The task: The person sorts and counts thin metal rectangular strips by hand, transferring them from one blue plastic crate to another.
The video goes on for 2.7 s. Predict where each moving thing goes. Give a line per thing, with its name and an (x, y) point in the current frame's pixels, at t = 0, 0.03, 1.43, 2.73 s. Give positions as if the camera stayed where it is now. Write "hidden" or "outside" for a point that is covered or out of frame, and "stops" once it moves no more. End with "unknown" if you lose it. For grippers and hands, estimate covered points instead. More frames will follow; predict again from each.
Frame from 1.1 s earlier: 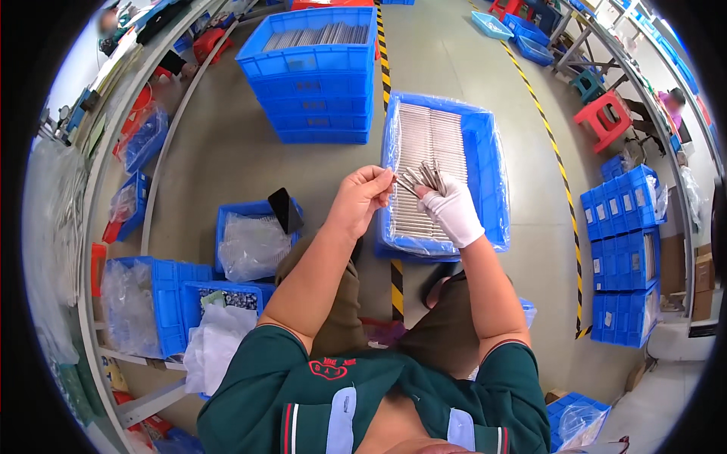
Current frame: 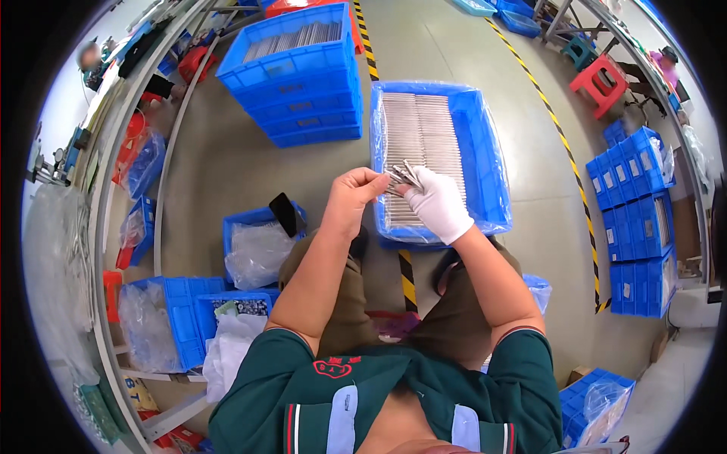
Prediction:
bunch of thin metal strips: (406, 179) (405, 179) (397, 187) (401, 193)

